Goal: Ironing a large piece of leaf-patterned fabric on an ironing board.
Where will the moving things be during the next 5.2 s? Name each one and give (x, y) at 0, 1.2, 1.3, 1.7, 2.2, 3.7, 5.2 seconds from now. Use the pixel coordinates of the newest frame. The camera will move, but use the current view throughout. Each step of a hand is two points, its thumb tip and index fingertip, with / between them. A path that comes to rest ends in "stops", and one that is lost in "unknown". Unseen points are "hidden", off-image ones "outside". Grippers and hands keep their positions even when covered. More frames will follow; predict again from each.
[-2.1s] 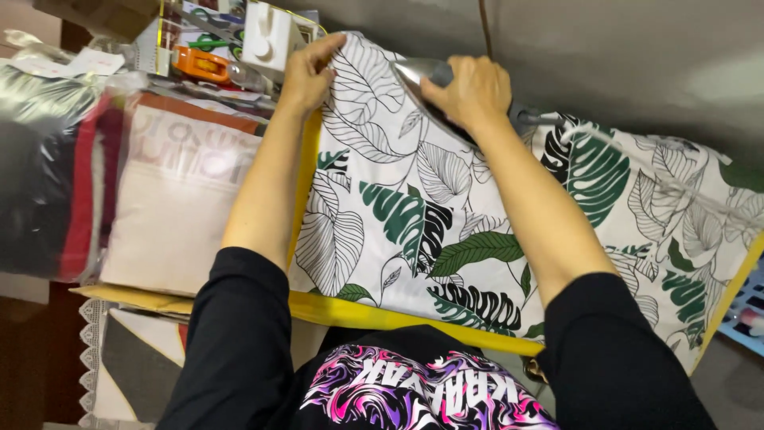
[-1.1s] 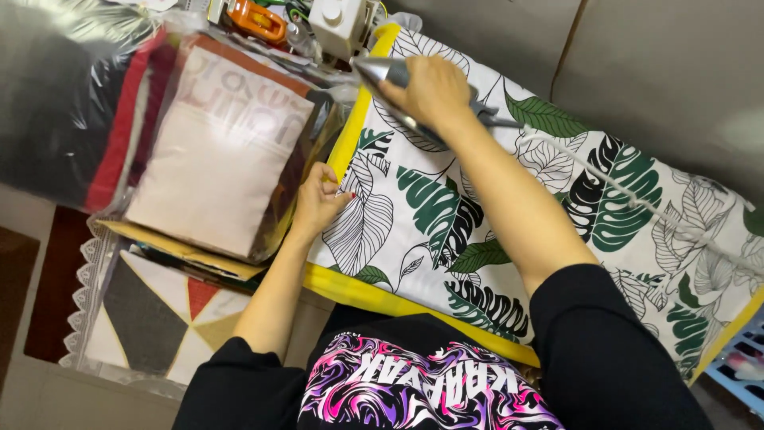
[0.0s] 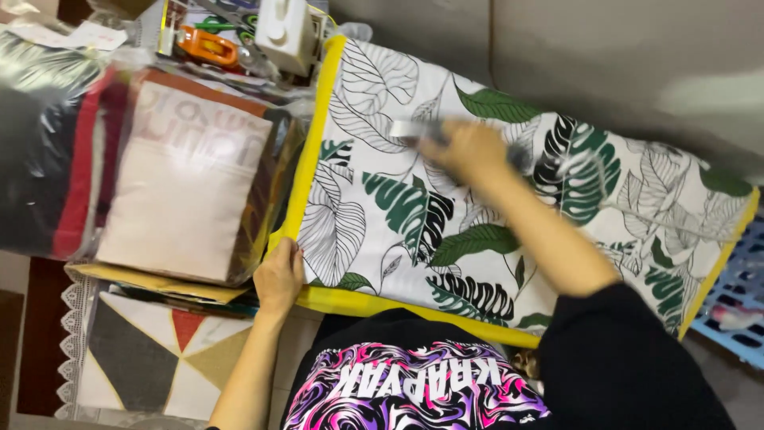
grey and silver clothes iron: (456, 143) (568, 205) (592, 186) (590, 165) (698, 224) outside (727, 210)
white leaf-patterned fabric: (501, 203) (521, 198) stops
left hand: (301, 251)/(293, 252) (488, 181)/(475, 145) (535, 202)/(523, 163) (554, 192)/(544, 156) (547, 192)/(537, 155) (542, 174)/(521, 136) (523, 175)/(509, 140)
right hand: (418, 146)/(443, 134) (570, 213)/(580, 202) (598, 182)/(616, 176) (618, 170)/(629, 163) (752, 213)/(761, 213) outside outside

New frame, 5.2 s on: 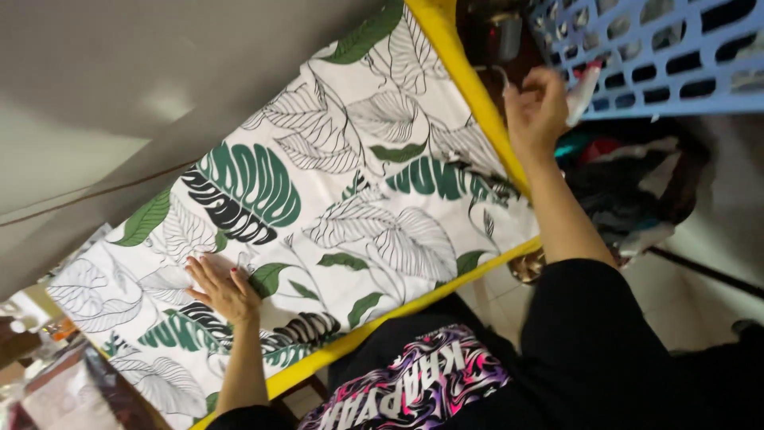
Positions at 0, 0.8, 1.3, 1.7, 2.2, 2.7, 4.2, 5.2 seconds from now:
white leaf-patterned fabric: (292, 227) (292, 227) (305, 237) (299, 223) (297, 223) (292, 223) (295, 261) (328, 265)
left hand: (234, 268)/(200, 257) (236, 334)/(205, 327) (201, 368)/(170, 370) (177, 373)/(140, 401) (168, 378)/(139, 396) (170, 377)/(142, 381) outside outside
right hand: (508, 88)/(530, 76) (480, 155)/(490, 145) (483, 190)/(499, 165) (479, 202)/(500, 180) (476, 193)/(491, 172) (474, 192)/(487, 172) (525, 196)/(531, 180) (542, 241)/(548, 231)

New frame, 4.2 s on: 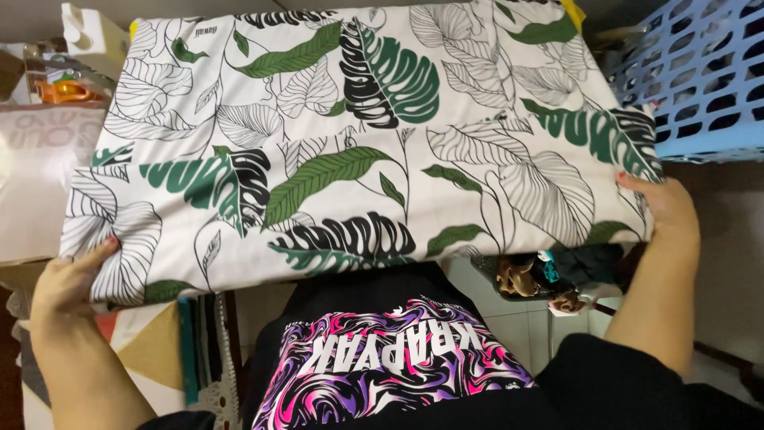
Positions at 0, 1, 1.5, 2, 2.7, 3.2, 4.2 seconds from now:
white leaf-patterned fabric: (370, 137) (379, 169) (377, 170) (351, 166) (360, 158) (367, 158) (375, 152)
left hand: (112, 244)/(103, 260) (193, 289)/(193, 284) (195, 279)/(186, 278) (316, 225)/(308, 212) (475, 100)/(486, 93) (539, 32)/(553, 38) (505, 18)/(522, 19)
right hand: (615, 178)/(621, 171) (582, 239)/(588, 235) (590, 246)/(595, 238) (569, 183)/(585, 171) (512, 52)/(528, 31) (521, 63)/(538, 37) (606, 31)/(636, 3)

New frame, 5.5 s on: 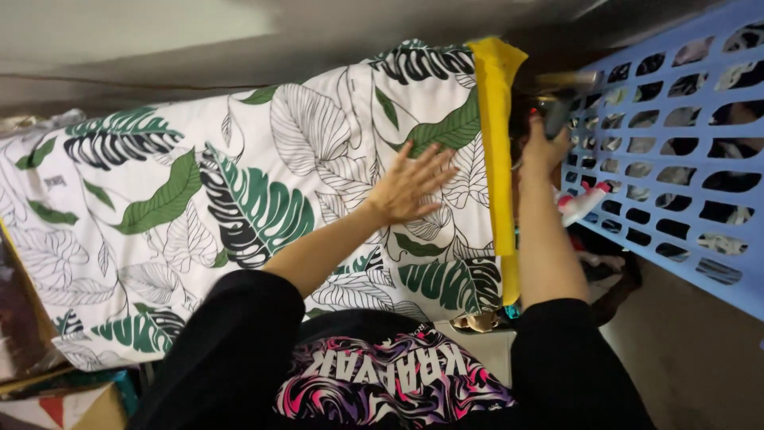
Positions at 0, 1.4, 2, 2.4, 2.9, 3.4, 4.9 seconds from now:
grey and silver clothes iron: (555, 99) (411, 228) (369, 204) (335, 134) (314, 188) (264, 235) (73, 226)
white leaf-patterned fabric: (263, 209) (263, 209) (263, 209) (263, 209) (263, 209) (263, 209) (236, 229)
left hand: (447, 209)/(461, 164) (288, 182)/(264, 145) (270, 206)/(256, 171) (270, 220)/(256, 185) (176, 197)/(140, 171) (110, 229)/(76, 201) (43, 253)/(21, 248)
right hand: (534, 116)/(546, 113) (370, 258)/(390, 236) (322, 227)/(331, 214) (290, 140)/(323, 130) (272, 197)/(298, 185) (229, 253)/(256, 240) (41, 236)/(59, 210)

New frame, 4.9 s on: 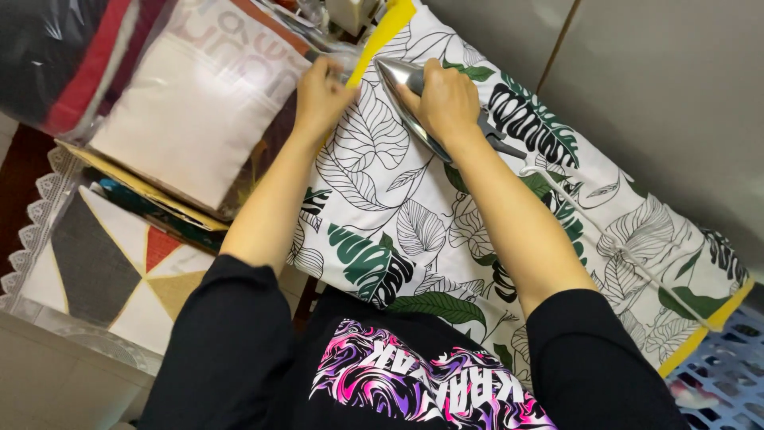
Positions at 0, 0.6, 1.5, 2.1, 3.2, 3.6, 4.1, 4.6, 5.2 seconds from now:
grey and silver clothes iron: (432, 105) (370, 139) (359, 181) (517, 203) (426, 78) (433, 210) (548, 250) (664, 253) (685, 371)
white leaf-patterned fabric: (495, 209) (469, 229) (471, 232) (506, 212) (491, 191) (485, 219) stops
left hand: (352, 87)/(342, 67) (303, 189)/(292, 177) (280, 230)/(267, 228) (395, 27)/(395, 29) (362, 17)/outside (400, 127)/(413, 92) (421, 169)/(423, 132) (435, 273)/(448, 241) (448, 268)/(451, 238)
right hand: (399, 87)/(431, 84) (353, 110)/(383, 102) (337, 164)/(366, 155) (490, 193)/(516, 192) (384, 81)/(412, 79) (381, 218)/(404, 212) (478, 229)/(503, 234) (571, 211)/(590, 207) (594, 325)/(609, 328)

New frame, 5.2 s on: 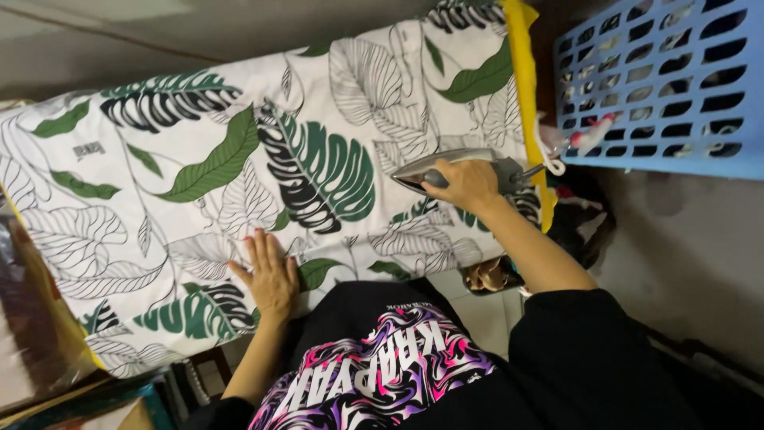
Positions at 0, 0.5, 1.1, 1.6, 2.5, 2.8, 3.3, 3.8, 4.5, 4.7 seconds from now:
grey and silver clothes iron: (460, 176) (481, 105) (519, 77) hidden hidden hidden (513, 109) (513, 109) (513, 109) hidden
white leaf-patterned fabric: (286, 191) (286, 191) (286, 191) (286, 191) (321, 196) (332, 197) (322, 186) (309, 182) (320, 171) (319, 175)
left hand: (290, 257)/(267, 235) (294, 258)/(270, 235) (293, 256)/(267, 234) (227, 312)/(208, 301) (186, 376)/(196, 350) (129, 398)/(126, 370) (23, 355)/(15, 333) (30, 257)/(24, 257) (125, 316)/(109, 325) (139, 314)/(125, 316)
right hand: (424, 186)/(443, 173) (430, 128)/(452, 117) (471, 91)/(484, 35) (547, 198)/(556, 194) (565, 237)/(569, 236) (595, 209)/(601, 202) (597, 115)/(611, 109) (558, 93)/(555, 94) (572, 182)/(574, 170) (556, 175)/(571, 175)

